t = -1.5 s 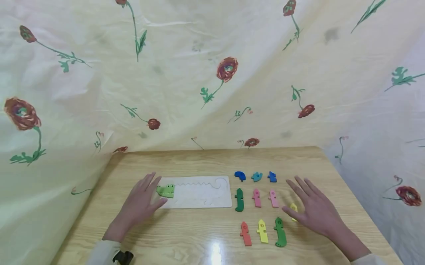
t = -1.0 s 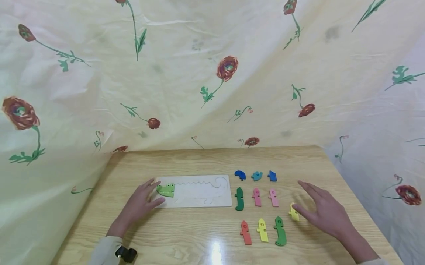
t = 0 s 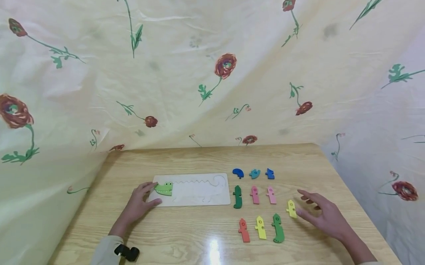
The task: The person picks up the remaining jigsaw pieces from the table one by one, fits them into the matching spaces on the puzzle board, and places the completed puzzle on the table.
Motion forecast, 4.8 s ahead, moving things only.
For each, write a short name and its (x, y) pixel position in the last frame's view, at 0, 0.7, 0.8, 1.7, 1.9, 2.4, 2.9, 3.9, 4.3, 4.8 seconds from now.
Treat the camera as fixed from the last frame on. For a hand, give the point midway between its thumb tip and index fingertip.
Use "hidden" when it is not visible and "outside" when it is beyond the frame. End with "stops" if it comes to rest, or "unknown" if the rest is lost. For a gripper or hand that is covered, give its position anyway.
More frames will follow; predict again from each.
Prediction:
short yellow puzzle piece: (292, 208) (292, 208) (292, 208) (292, 208) (292, 208) (292, 209) (290, 200) (260, 180) (245, 179) (230, 175)
right hand: (305, 200) (300, 207) (299, 207) (296, 208) (297, 209) (298, 209) (295, 201) (266, 182) (251, 180) (235, 176)

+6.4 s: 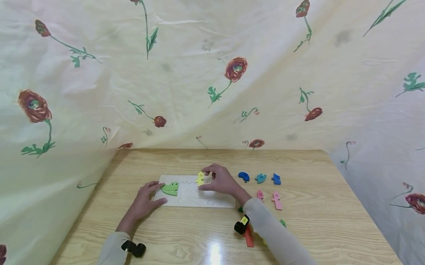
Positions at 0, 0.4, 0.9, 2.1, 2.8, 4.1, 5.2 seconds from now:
short yellow puzzle piece: (201, 179) (195, 180) (189, 182) (181, 186) (180, 186) stops
right hand: (206, 180) (201, 182) (195, 184) (187, 187) (186, 188) (186, 190) (192, 182)

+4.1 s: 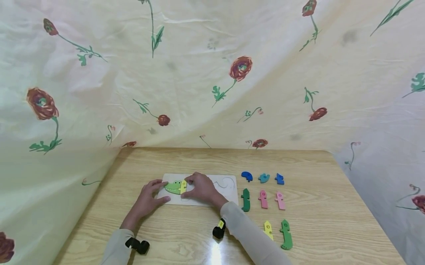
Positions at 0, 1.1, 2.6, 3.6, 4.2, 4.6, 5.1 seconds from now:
right hand: (189, 189) (195, 181) (264, 184) (290, 214) (293, 227) (293, 230) (291, 231)

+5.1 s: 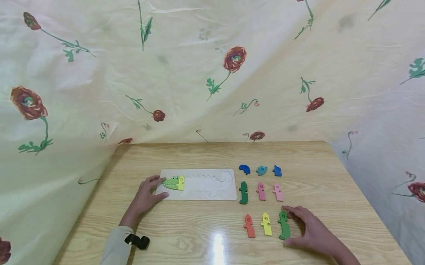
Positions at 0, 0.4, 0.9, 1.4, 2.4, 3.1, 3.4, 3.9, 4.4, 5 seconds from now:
green leg-shaped puzzle piece: (285, 225) (285, 225) (285, 225) (287, 223) (272, 198) (254, 186) (246, 183) (235, 179) (223, 174) (211, 171)
right hand: (289, 223) (287, 224) (287, 225) (287, 222) (275, 197) (257, 186) (249, 183) (238, 179) (227, 174) (215, 172)

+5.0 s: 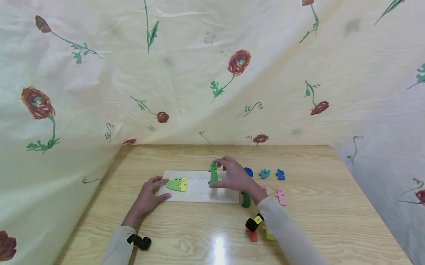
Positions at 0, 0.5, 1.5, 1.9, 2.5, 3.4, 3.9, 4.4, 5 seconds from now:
green leg-shaped puzzle piece: (214, 173) (204, 174) (193, 179) (190, 182) (190, 183) (188, 185) stops
right hand: (218, 174) (208, 174) (197, 180) (195, 183) (193, 185) (193, 187) (193, 188) (193, 187) (196, 176)

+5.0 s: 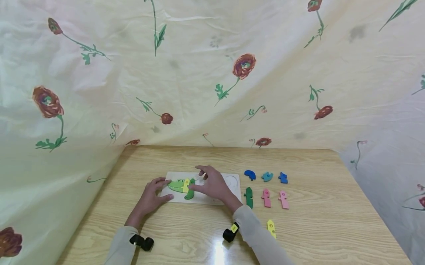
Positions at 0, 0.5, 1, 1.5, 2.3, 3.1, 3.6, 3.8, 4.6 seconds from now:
right hand: (199, 177) (211, 178) (233, 184) (254, 193) (273, 211) (277, 228) (276, 227) (276, 227) (274, 230)

